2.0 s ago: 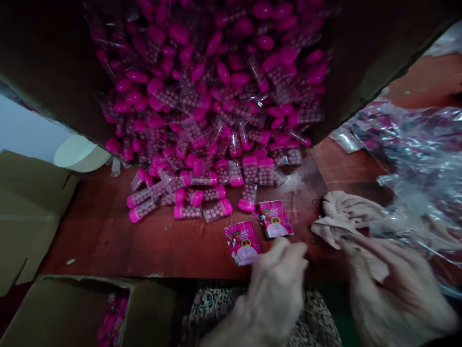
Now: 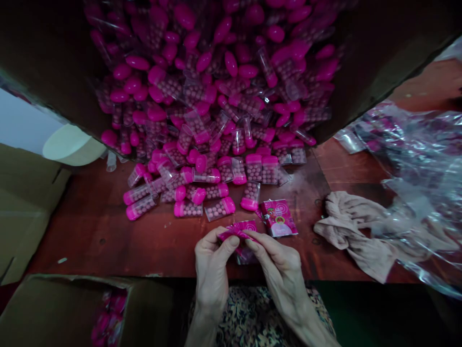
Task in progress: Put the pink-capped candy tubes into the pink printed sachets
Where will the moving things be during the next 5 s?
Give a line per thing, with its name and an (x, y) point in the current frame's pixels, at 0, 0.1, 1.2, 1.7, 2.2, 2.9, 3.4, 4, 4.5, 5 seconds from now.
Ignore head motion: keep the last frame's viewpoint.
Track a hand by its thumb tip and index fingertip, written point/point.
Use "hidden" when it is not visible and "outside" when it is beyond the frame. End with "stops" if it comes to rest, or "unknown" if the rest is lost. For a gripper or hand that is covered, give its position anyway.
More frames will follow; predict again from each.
pink printed sachet: (234, 234) (229, 234) (177, 231) (177, 229) (183, 223) (193, 212) (189, 213) (200, 210) (201, 214) (201, 207)
pink-capped candy tube: (219, 209) (219, 209) (209, 229) (219, 236) (211, 241) (217, 234) (217, 233) (219, 232) (223, 236) (220, 231)
left hand: (237, 234)/(235, 233) (231, 234)/(229, 233) (169, 222)/(170, 222) (166, 221)/(169, 221) (174, 216)/(185, 217) (195, 217)/(194, 215) (198, 218)/(203, 216) (212, 220)/(212, 223) (213, 226)/(213, 223) (201, 218)/(209, 221)
right hand: (250, 241)/(239, 234) (247, 240)/(235, 232) (210, 239)/(207, 236) (212, 240)/(214, 226) (206, 248)/(209, 230) (211, 240)/(212, 222) (213, 238)/(209, 220) (216, 240)/(215, 219) (215, 240)/(217, 222) (212, 236)/(213, 230)

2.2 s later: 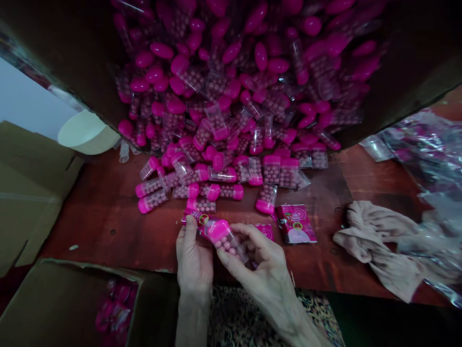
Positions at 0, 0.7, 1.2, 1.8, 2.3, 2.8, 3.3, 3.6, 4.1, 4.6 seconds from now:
pink printed sachet: (199, 221) (210, 211) (207, 211) (218, 209) (219, 213) (219, 206) (225, 210) (222, 211) (221, 215) (216, 216)
pink-capped candy tube: (227, 242) (233, 235) (234, 234) (236, 233) (240, 237) (236, 231) (245, 235) (240, 234) (242, 237) (235, 241)
left hand: (191, 213)/(199, 215) (212, 216)/(210, 213) (218, 218)/(220, 216) (231, 221)/(230, 223) (232, 227)/(232, 224) (219, 218)/(226, 221) (227, 221)/(238, 226) (223, 220)/(237, 221) (228, 224)/(239, 223) (223, 230)/(230, 221)
right hand: (223, 249)/(226, 231) (229, 241)/(229, 223) (231, 239)/(228, 221) (233, 241)/(234, 220) (233, 242)/(236, 223) (229, 237)/(229, 231) (236, 240)/(236, 235) (236, 238)/(235, 233) (233, 242)/(234, 234) (235, 242)/(234, 246)

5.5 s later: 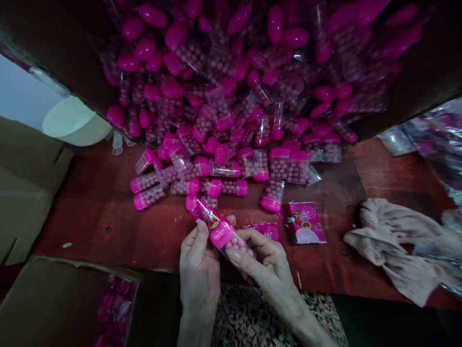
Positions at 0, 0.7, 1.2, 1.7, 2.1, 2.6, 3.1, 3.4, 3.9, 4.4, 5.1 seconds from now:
pink printed sachet: (213, 223) (212, 218) (212, 214) (213, 213) (210, 214) (213, 220) (220, 218) (213, 215) (213, 214) (206, 222) (196, 224)
pink-capped candy tube: (233, 244) (233, 241) (236, 238) (236, 237) (235, 243) (238, 250) (240, 251) (235, 243) (234, 243) (231, 253) (233, 241)
left hand: (205, 218)/(221, 219) (210, 218)/(219, 216) (211, 218)/(215, 215) (214, 218)/(215, 212) (209, 222)/(207, 221) (213, 240)/(215, 232) (215, 236)/(218, 230) (213, 238)/(212, 223) (212, 237)/(215, 230) (201, 221)/(210, 230) (201, 221)/(209, 227)
right hand: (228, 249)/(226, 247) (227, 246)/(227, 246) (230, 242)/(231, 241) (232, 240)/(228, 217) (235, 242)/(227, 224) (241, 250)/(229, 232) (242, 252)/(230, 232) (236, 244)/(227, 228) (236, 244)/(226, 225) (233, 253)/(224, 231) (232, 246)/(227, 224)

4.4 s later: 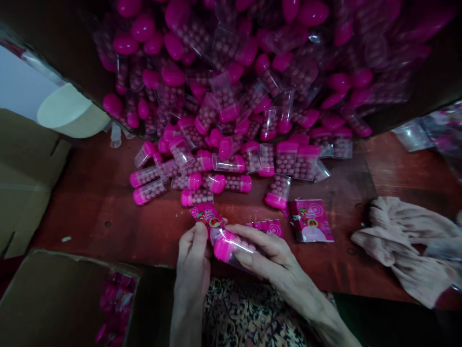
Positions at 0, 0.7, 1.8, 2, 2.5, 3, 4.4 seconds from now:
pink printed sachet: (209, 219) (198, 220) (203, 218) (200, 223) (207, 239) (213, 230) (222, 223)
pink-capped candy tube: (235, 251) (237, 238) (236, 249) (236, 262) (239, 269) (241, 259) (246, 248)
left hand: (203, 217)/(212, 226) (203, 217)/(211, 224) (205, 220)/(218, 214) (198, 226)/(215, 219) (211, 241)/(219, 231) (219, 236)/(227, 239) (228, 235)/(238, 231)
right hand: (237, 251)/(227, 228) (236, 244)/(231, 220) (231, 256)/(233, 235) (233, 267)/(231, 248) (234, 273)/(230, 253) (237, 264)/(238, 244) (241, 254)/(242, 237)

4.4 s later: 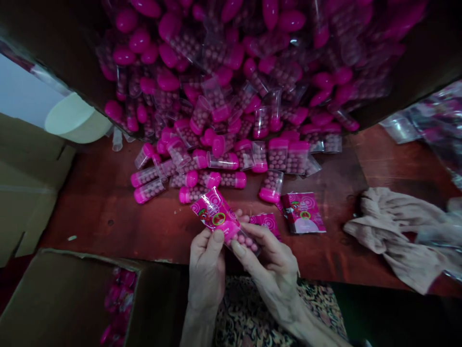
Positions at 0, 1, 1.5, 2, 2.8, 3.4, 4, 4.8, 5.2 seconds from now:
pink printed sachet: (216, 215) (229, 220) (235, 239) hidden hidden hidden hidden hidden hidden
pink-capped candy tube: (239, 238) (245, 245) (245, 255) hidden hidden hidden hidden hidden hidden
beige cloth rag: (392, 235) (392, 235) (392, 235) (407, 225) (407, 226) (405, 235) stops
left hand: (221, 225)/(232, 223) (241, 234)/(250, 241) (242, 257)/(255, 260) (121, 273)/(135, 255) unknown
right hand: (234, 244)/(235, 228) (238, 257)/(243, 271) (227, 271)/(230, 287) (408, 252)/(405, 225) (441, 238)/(408, 235) (288, 240)/(274, 234) (277, 234)/(259, 224) (274, 227)/(279, 212) (279, 218)/(277, 240)

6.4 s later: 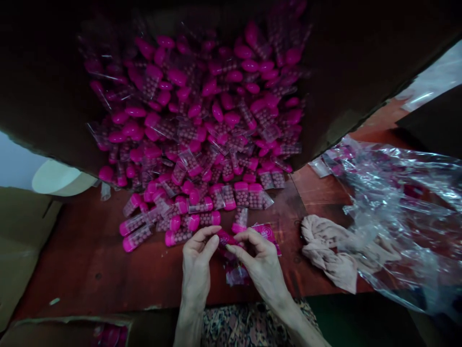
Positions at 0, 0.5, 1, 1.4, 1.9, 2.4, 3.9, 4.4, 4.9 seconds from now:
pink printed sachet: (227, 241) (223, 246) (218, 238) (208, 231) (198, 230) (202, 229) (216, 221) (224, 223) (224, 225)
pink-capped candy tube: (240, 221) (240, 221) (240, 224) (234, 220) (231, 212) (231, 239) (234, 240) (236, 243) (234, 245)
left hand: (219, 236)/(216, 226) (216, 230)/(213, 240) (217, 227)/(214, 227) (205, 221)/(200, 221) (194, 221)/(189, 220) (196, 218)/(193, 220) (226, 221)/(226, 222) (231, 228)/(235, 228) (231, 228)/(236, 232)
right hand: (231, 243)/(232, 245) (230, 240)/(228, 254) (240, 220)/(231, 216) (245, 216)/(235, 210) (239, 219)/(238, 217) (234, 242)/(235, 255) (237, 244)/(242, 258) (240, 247)/(243, 261) (233, 249)/(233, 252)

